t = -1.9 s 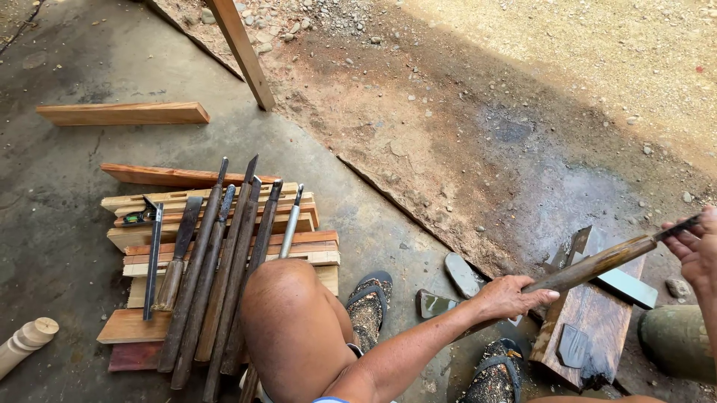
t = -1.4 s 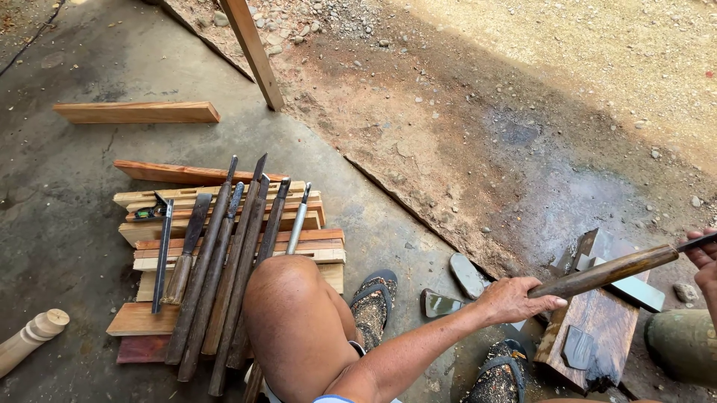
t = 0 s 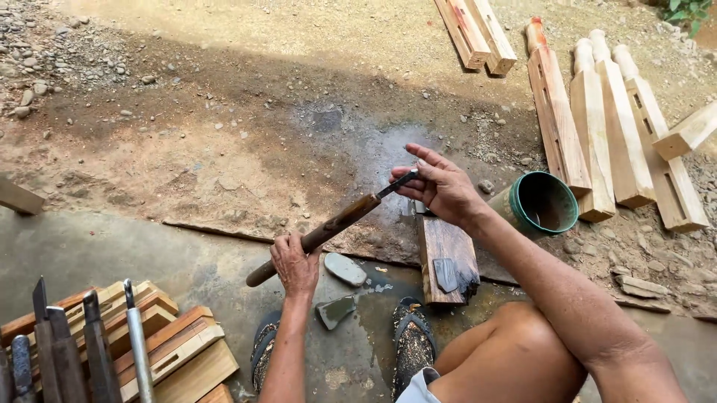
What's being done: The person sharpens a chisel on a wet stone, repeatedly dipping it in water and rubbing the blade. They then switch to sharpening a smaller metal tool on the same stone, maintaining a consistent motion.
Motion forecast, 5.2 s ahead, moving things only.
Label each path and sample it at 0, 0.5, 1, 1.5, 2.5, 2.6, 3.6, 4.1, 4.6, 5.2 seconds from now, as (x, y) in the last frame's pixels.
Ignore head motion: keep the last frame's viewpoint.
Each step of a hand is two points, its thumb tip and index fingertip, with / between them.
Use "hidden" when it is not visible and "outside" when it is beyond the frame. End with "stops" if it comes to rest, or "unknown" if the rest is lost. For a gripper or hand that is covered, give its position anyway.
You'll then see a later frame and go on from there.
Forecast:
long wooden-handled chisel: (330, 228) (332, 233) (330, 239) (378, 240) (404, 269) (401, 273) (519, 223) (532, 329) (498, 289) (522, 330)
small dark grooved whetstone: (445, 274) (445, 274) (445, 274) (445, 274) (445, 274) (445, 274) (445, 274) (481, 268) stops
left hand: (321, 243)/(303, 235) (323, 249)/(306, 241) (318, 249)/(302, 242) (353, 275)/(341, 249) (403, 275)/(396, 268) (402, 278)/(391, 273) (514, 261)/(500, 232) (479, 303)/(480, 283) (474, 314)/(483, 288) (473, 314)/(485, 287)
right hand: (424, 161)/(410, 146) (413, 173)/(400, 155) (412, 186)/(396, 167) (447, 179)/(441, 170) (547, 200)/(551, 203) (563, 191)/(570, 197) (554, 163)/(580, 147) (495, 278)/(492, 267) (499, 302)/(497, 290) (496, 279)/(494, 271)

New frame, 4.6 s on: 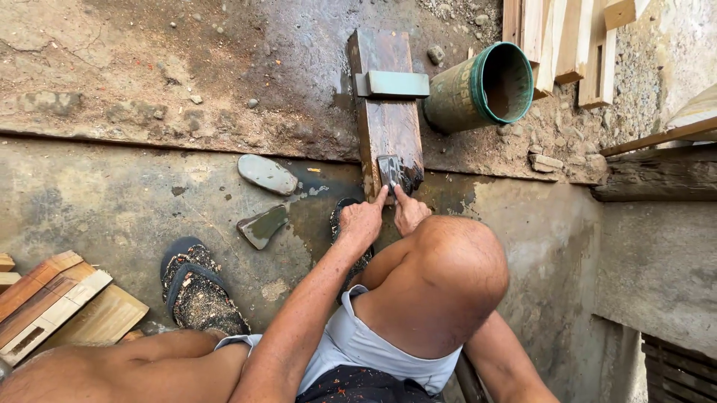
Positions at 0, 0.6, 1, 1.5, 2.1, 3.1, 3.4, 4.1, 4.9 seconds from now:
long wooden-handled chisel: (397, 185) (415, 228) (416, 229) (397, 193) (423, 232) (402, 211) (412, 232) (421, 224) (403, 242)
right hand: (397, 199)/(395, 184) (398, 177)/(396, 165) (399, 180)/(398, 169) (397, 191)/(394, 177) (406, 176)/(404, 165) (402, 200)/(399, 188) (401, 185)/(400, 172) (400, 177)/(399, 166) (397, 195)/(395, 180)

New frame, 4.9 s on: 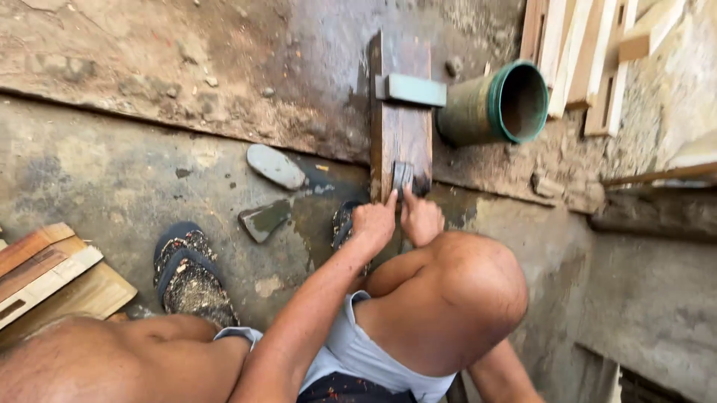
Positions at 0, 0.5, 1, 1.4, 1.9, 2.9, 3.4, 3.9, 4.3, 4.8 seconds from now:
long wooden-handled chisel: (406, 241) (410, 233) (427, 235) (426, 238) (427, 236) (419, 243) (429, 242) (412, 237) (409, 238) (430, 239)
left hand: (385, 211)/(392, 185) (385, 213)/(392, 184) (384, 212)/(395, 185) (391, 194)/(394, 152) (397, 188)/(395, 158) (395, 192)/(392, 168) (395, 188)/(392, 162) (394, 194)/(390, 168) (389, 195)/(386, 172) (393, 187)/(388, 164)
right hand: (405, 194)/(405, 179) (408, 192)/(408, 179) (414, 179)/(415, 166) (411, 180)/(412, 168) (413, 175)/(411, 165) (413, 195)/(409, 182) (413, 182)/(410, 167) (410, 197)/(408, 184) (407, 203)/(404, 189) (407, 180)/(406, 170)

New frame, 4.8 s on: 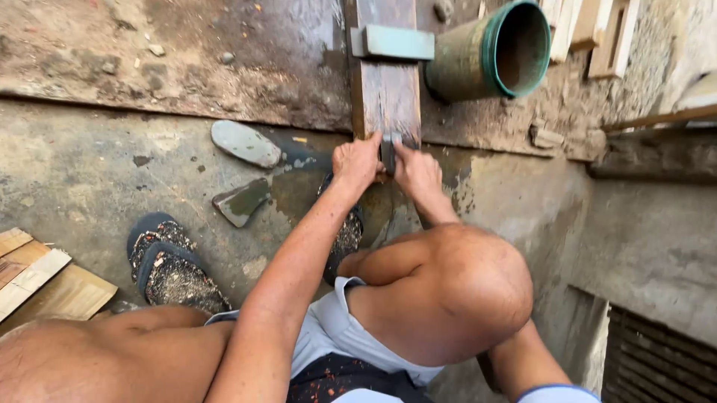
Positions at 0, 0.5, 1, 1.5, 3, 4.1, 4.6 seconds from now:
long wooden-handled chisel: (423, 219) (417, 213) (395, 181) (419, 216) (417, 213) (345, 92) (313, 89)
small dark grooved whetstone: (389, 152) (388, 148) (387, 151) (383, 150) (382, 147) (363, 144) (363, 144)
left hand: (380, 167)/(374, 142) (379, 164)/(372, 141) (377, 168)/(370, 144) (378, 165)/(370, 138) (375, 163)/(367, 141) (358, 173)/(334, 152) (322, 182)/(300, 168)
right hand: (396, 158)/(393, 147) (397, 166)/(393, 153) (400, 180)/(390, 160) (394, 153)/(392, 139) (392, 149)/(388, 137) outside outside

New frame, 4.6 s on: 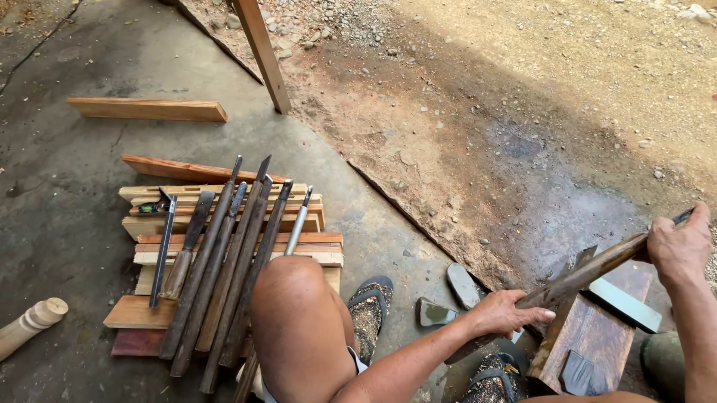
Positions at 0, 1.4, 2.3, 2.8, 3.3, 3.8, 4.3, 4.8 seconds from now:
long wooden-handled chisel: (574, 280) (585, 275) (531, 256) (540, 254) (573, 233) (557, 284) (538, 315) (513, 326)
small dark grooved whetstone: (577, 373) (577, 373) (577, 373) (577, 373) (577, 373) (607, 359) (681, 384) outside
left hand: (552, 315)/(533, 315) (544, 316)/(524, 301) (487, 264)/(494, 239) (506, 265)/(512, 236) (554, 242)/(564, 228) (552, 292)/(549, 283) (532, 318)/(526, 316) (497, 322)/(492, 317)
right hand: (670, 227)/(700, 212) (714, 225)/(703, 225) (691, 258)/(703, 274) (694, 262)/(714, 277) outside (600, 371)/(624, 379) (700, 381)/(698, 373) outside

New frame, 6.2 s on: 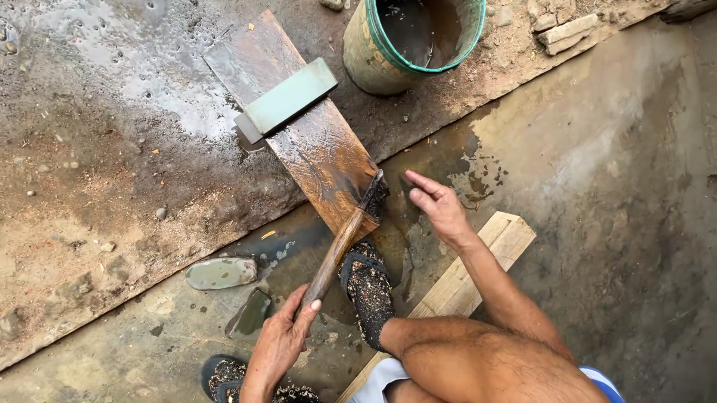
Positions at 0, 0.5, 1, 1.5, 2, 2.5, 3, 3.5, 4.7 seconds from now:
small dark grooved whetstone: (419, 197) (391, 179) (392, 171) (392, 173) (392, 182) (391, 195) (394, 192) (395, 184) (394, 185)
right hand: (414, 191)/(404, 175) (389, 192)/(394, 173) (389, 189)/(392, 171) (391, 193)/(392, 176) (389, 195)/(387, 182) stops

